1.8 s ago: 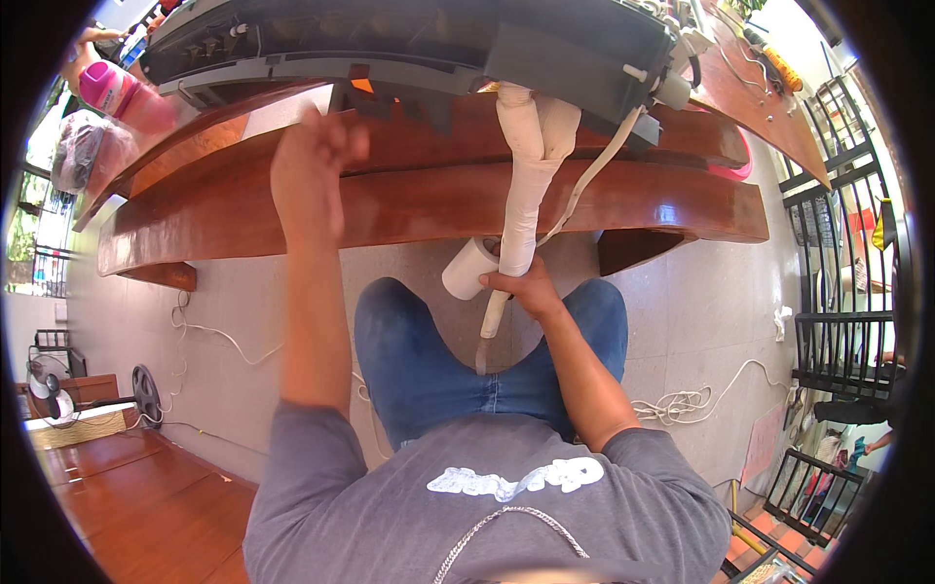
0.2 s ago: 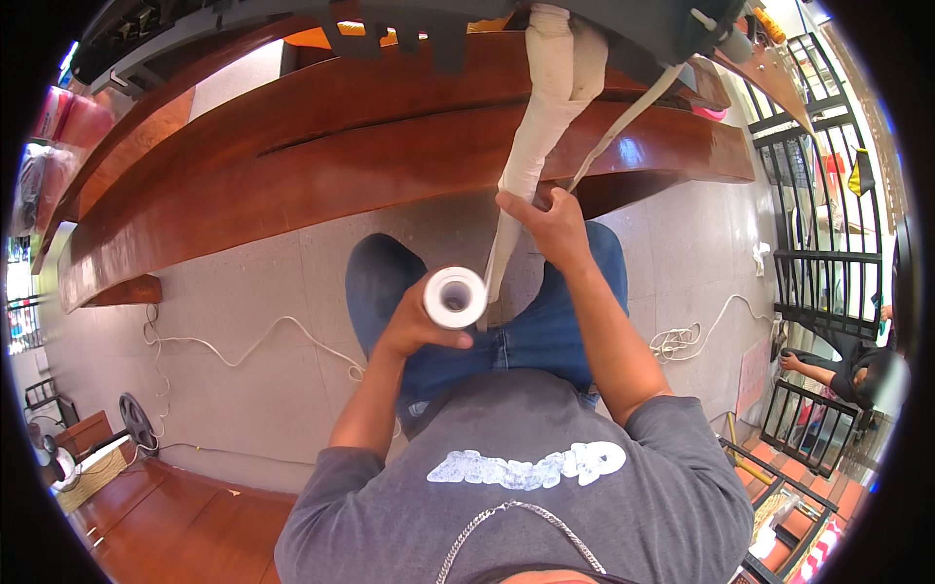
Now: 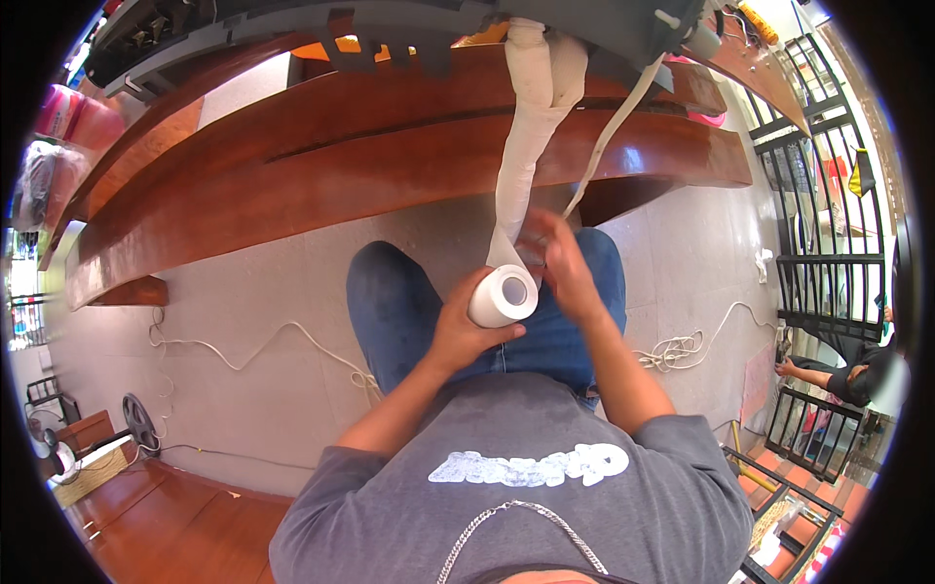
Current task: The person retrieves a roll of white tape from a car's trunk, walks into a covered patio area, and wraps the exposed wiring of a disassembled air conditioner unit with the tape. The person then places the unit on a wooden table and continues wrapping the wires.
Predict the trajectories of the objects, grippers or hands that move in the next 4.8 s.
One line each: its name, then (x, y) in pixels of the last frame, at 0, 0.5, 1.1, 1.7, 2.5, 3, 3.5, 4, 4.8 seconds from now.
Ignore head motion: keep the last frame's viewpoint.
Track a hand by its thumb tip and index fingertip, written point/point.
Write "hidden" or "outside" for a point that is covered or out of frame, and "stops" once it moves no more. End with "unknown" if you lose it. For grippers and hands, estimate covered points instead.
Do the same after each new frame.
white tape roll: (504, 295) (534, 253) (542, 232) (541, 229) (476, 219) (514, 271) (545, 259) (537, 243) (473, 239)
left hand: (523, 332)/(493, 271) (496, 245)/(485, 215) (505, 250)/(500, 223) (540, 182)/(550, 178) (499, 236)/(476, 199) (475, 287)/(470, 254) (533, 244)/(525, 221) (514, 254)/(516, 220) (506, 260)/(466, 216)
right hand: (546, 248)/(533, 212) (525, 260)/(525, 228) (539, 232)/(543, 202) (533, 230)/(541, 205) (515, 213)/(504, 204) (500, 286)/(524, 230) (526, 264)/(532, 239) (538, 246)/(540, 209) (528, 236)/(516, 233)

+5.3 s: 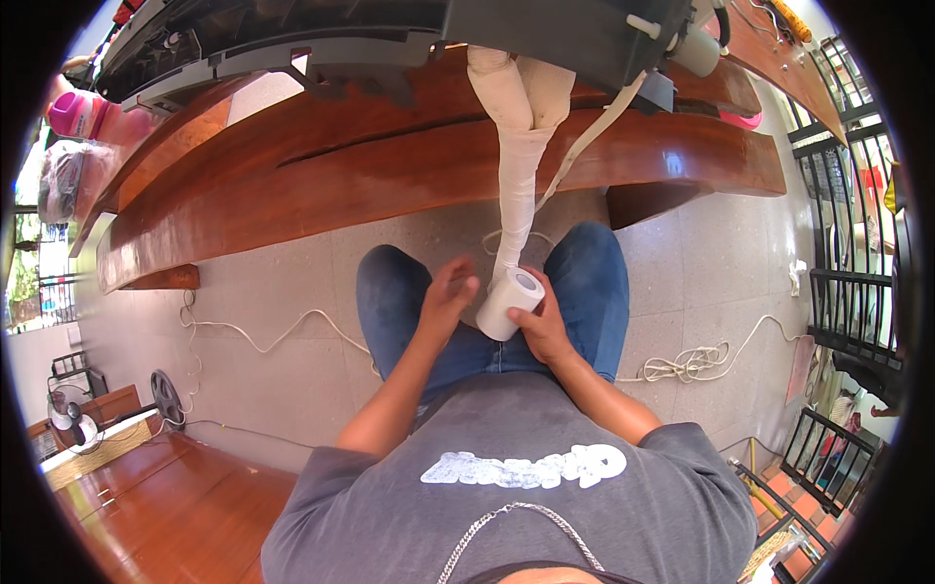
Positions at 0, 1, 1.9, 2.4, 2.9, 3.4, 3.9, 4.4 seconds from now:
white tape roll: (510, 302) (560, 315) (567, 321) (578, 326) (589, 330) (589, 343) (573, 369) (555, 409)
white tape-wrapped pipe bundle: (519, 168) (509, 170) (525, 163) (544, 158) (550, 155) (553, 141) (556, 137) (559, 129)
left hand: (479, 282)/(477, 263) (519, 282)/(540, 292) (519, 259)/(533, 264) (527, 254)/(543, 265) (520, 241)/(539, 253) (528, 233)/(539, 238) (548, 234)/(546, 237) (547, 227)/(549, 234)
right hand: (509, 310)/(519, 268) (561, 302)/(549, 290) (584, 327)/(552, 298) (597, 332)/(562, 301) (602, 346)/(560, 322) (542, 364)/(528, 323) (550, 396)/(547, 353) (532, 458)/(524, 400)

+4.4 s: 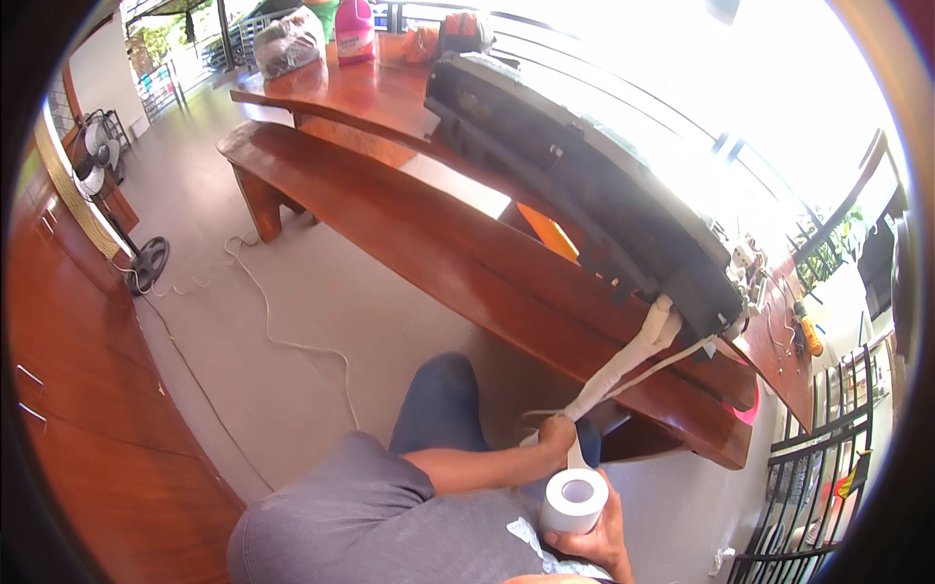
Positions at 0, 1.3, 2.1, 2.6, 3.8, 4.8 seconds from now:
white tape roll: (574, 501) (697, 384) stops
left hand: (569, 427)/(566, 433) (555, 447)/(556, 452) (555, 469)/(545, 480) (556, 463)/(563, 474) (546, 452)/(551, 465) (536, 453)/(524, 463)
right hand: (546, 526)/(563, 483) (594, 440)/(592, 436) (552, 477)/(551, 477) (571, 463)/(562, 470) (575, 467)/(565, 482) (569, 461)/(571, 477)

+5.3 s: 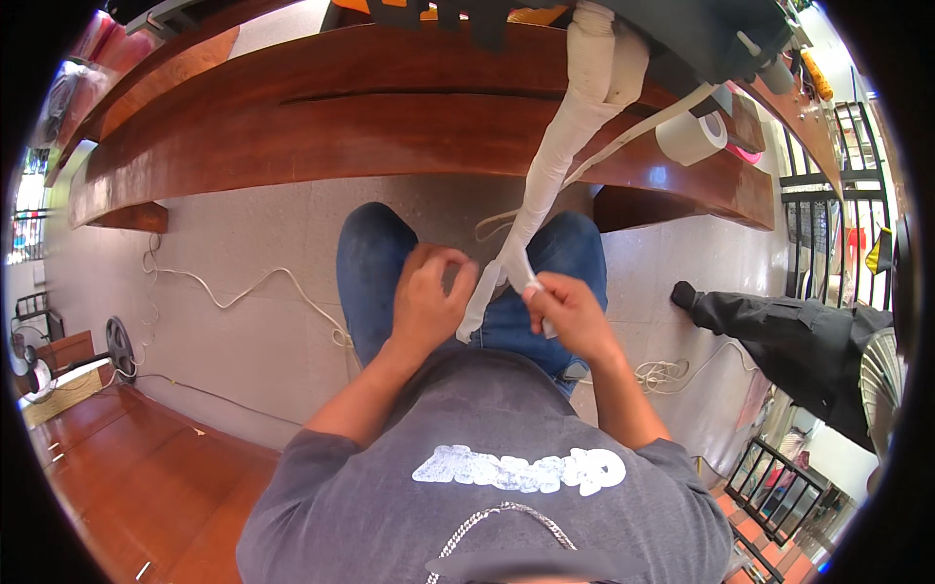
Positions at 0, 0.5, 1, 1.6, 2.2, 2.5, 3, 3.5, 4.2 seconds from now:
white tape-wrapped pipe bundle: (557, 153) (541, 150) (545, 150) (542, 150) (539, 142) (532, 148) (519, 142) (520, 147) (520, 152)
left hand: (489, 285)/(486, 292) (488, 284)/(489, 282) (503, 301)/(502, 289) (493, 275)/(494, 294) (515, 289)/(503, 303) (489, 263)/(486, 257) (485, 262)/(493, 236) (473, 253)/(475, 246) (487, 263)/(482, 260)
right hand: (527, 289)/(531, 308) (466, 312)/(468, 306) (522, 296)/(520, 292) (503, 300)/(497, 296) (502, 288)/(502, 274) (558, 286)/(558, 284) (500, 221)/(503, 216) (503, 231)/(506, 229) (487, 278)/(489, 276)

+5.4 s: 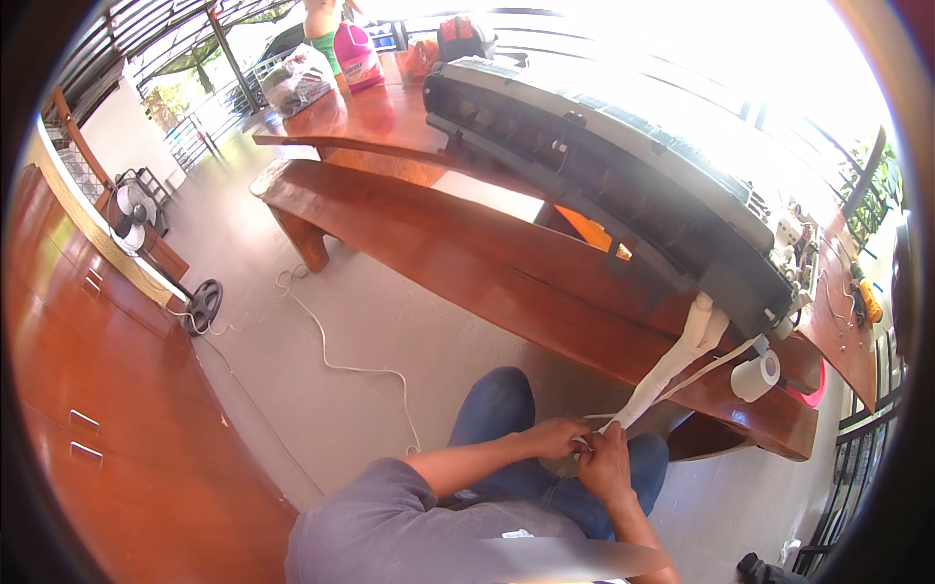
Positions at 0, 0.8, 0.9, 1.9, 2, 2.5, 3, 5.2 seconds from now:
white tape-wrapped pipe bundle: (662, 372) (655, 377) (658, 371) (670, 362) (665, 362) (645, 369) (633, 367) (671, 402)
dark brown rag: (860, 306) (860, 306) (860, 306) (860, 306) (860, 306) (860, 306) (860, 306) (889, 261)
left hand: (583, 449)/(587, 442) (578, 432)/(578, 432) (577, 431)/(580, 432) (587, 437)/(587, 437) (586, 443)/(588, 440) (578, 442)/(582, 438) (570, 434)/(573, 432) (571, 546)/(570, 536)
right hand: (585, 447)/(586, 437) (604, 468)/(600, 463) (602, 469)/(601, 464) (588, 443)/(591, 436) (585, 449)/(587, 439) (590, 449)/(590, 448) (574, 447)/(578, 444) (894, 235)/(885, 222)

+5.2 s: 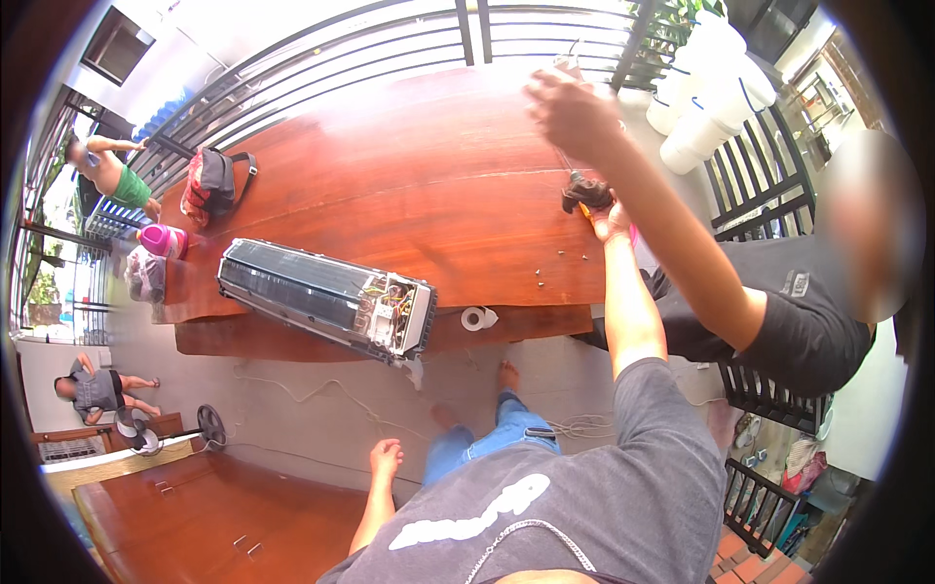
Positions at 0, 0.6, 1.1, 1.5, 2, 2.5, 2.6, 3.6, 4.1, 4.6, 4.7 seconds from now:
teal cloth: hidden (570, 120) (600, 98) (602, 194) (385, 346) (413, 299) (411, 321) (324, 322) (323, 336) (336, 339) (343, 314)
dark brown rag: (586, 194) (531, 203) stops
left hand: (397, 445)/(398, 440) (407, 456)/(410, 454) (433, 460)/(435, 459) (435, 425)/(436, 423) (399, 375)/(393, 362) (371, 362)/(381, 358) (368, 360)/(380, 361) (377, 349)/(393, 364) stops
right hand: (592, 164)/(576, 154) (580, 149)/(584, 148) (627, 103)/(614, 97) (597, 193)/(594, 176) (431, 297)/(434, 288) (434, 303)/(439, 298) (429, 323)/(431, 319) (388, 342)/(388, 329) (392, 344)/(395, 328) (426, 319)/(427, 303) (427, 309)/(428, 290)

